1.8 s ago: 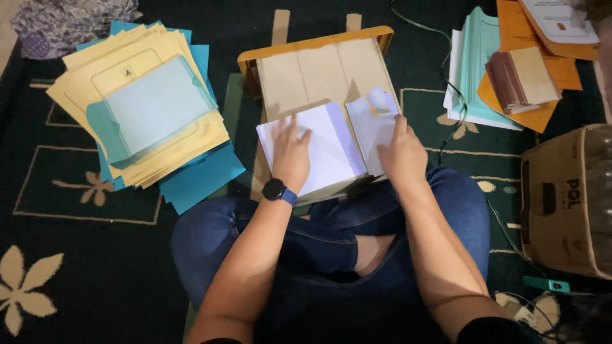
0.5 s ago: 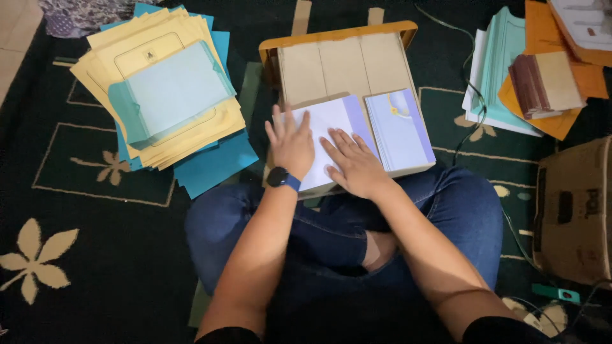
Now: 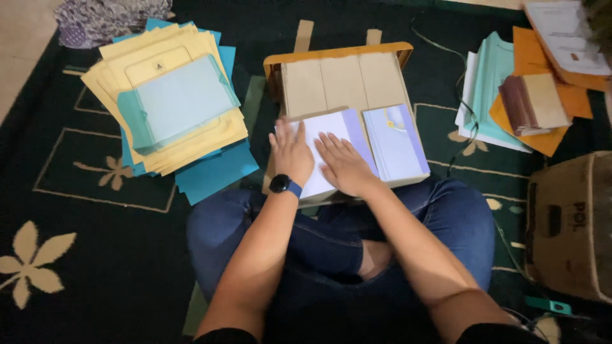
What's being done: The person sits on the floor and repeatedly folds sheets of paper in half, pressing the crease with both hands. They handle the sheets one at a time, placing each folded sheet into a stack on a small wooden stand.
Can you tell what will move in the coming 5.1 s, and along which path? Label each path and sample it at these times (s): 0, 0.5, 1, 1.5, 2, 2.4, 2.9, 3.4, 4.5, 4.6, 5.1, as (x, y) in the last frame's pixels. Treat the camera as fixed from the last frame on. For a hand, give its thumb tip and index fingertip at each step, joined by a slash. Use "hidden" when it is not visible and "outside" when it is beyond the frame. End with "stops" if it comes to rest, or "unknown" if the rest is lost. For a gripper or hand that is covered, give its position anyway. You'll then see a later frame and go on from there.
lavender and white paper sheet: (395, 142) (395, 142) (395, 142) (393, 139) (384, 133) (329, 146) (324, 148) (328, 152) stops
left hand: (304, 147)/(301, 122) (314, 150)/(290, 131) (306, 154)/(295, 129) (307, 146)/(303, 132) (337, 134)/(337, 128) (294, 143)/(291, 139) (287, 148)/(284, 146) (306, 148)/(295, 128) (311, 146)/(309, 130) (312, 146)/(311, 131) (315, 145)/(318, 132)
right hand: (324, 168)/(318, 141) (342, 159)/(354, 132) (327, 160)/(319, 136) (382, 161)/(416, 143) (391, 148)/(394, 131) (328, 172)/(323, 160) (328, 168)/(325, 148) (327, 170)/(320, 147) (380, 166)/(415, 154) (376, 168)/(413, 155) (388, 160)/(412, 139)

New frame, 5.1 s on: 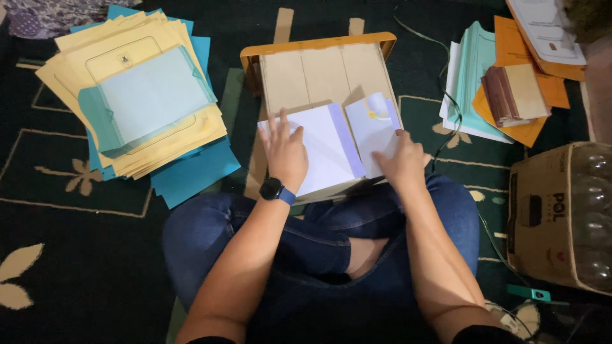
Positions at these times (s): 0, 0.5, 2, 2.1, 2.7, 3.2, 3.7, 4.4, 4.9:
lavender and white paper sheet: (374, 132) (312, 147) (306, 153) (304, 154) (303, 155) (304, 148) (304, 148) hidden hidden
lavender and white paper sheet: hidden (380, 139) (380, 139) (380, 139) (380, 139) (377, 133) (350, 137) (309, 148) (309, 150)
left hand: (299, 143)/(301, 130) (284, 148)/(278, 152) (282, 148)/(280, 121) (283, 148)/(280, 121) (282, 147)/(282, 126) (310, 150)/(307, 131) (315, 125)/(317, 129) (264, 150)/(266, 152) (268, 151)/(269, 154)
right hand: (375, 156)/(398, 133) (315, 168)/(311, 155) (308, 160)/(300, 134) (313, 169)/(304, 143) (316, 178)/(311, 148) (367, 165)/(404, 137) (341, 162)/(336, 146) (312, 178)/(311, 154) (308, 167)/(299, 146)

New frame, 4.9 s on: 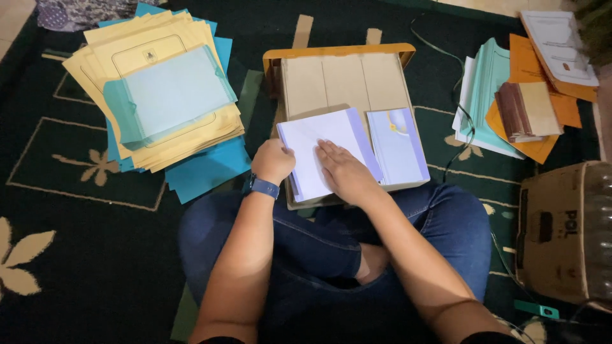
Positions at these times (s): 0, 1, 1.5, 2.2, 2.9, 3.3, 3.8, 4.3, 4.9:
lavender and white paper sheet: (398, 146) (398, 146) (396, 140) (329, 149) (328, 153) (331, 154) (329, 155) (333, 153) (339, 154)
left hand: (285, 151)/(285, 155) (301, 145)/(306, 124) (321, 152)/(330, 136) (306, 140)/(302, 139) (286, 146)/(286, 146) (302, 141)/(296, 112) (302, 149)/(301, 122) (301, 149)/(301, 120) (307, 145)/(310, 122)
right hand: (325, 170)/(317, 149) (326, 168)/(321, 140) (382, 173)/(418, 152) (315, 192)/(316, 173) (331, 179)/(332, 159) (334, 178)/(328, 153) (323, 148)/(314, 123) (327, 152)/(319, 127) (388, 173)/(422, 158)

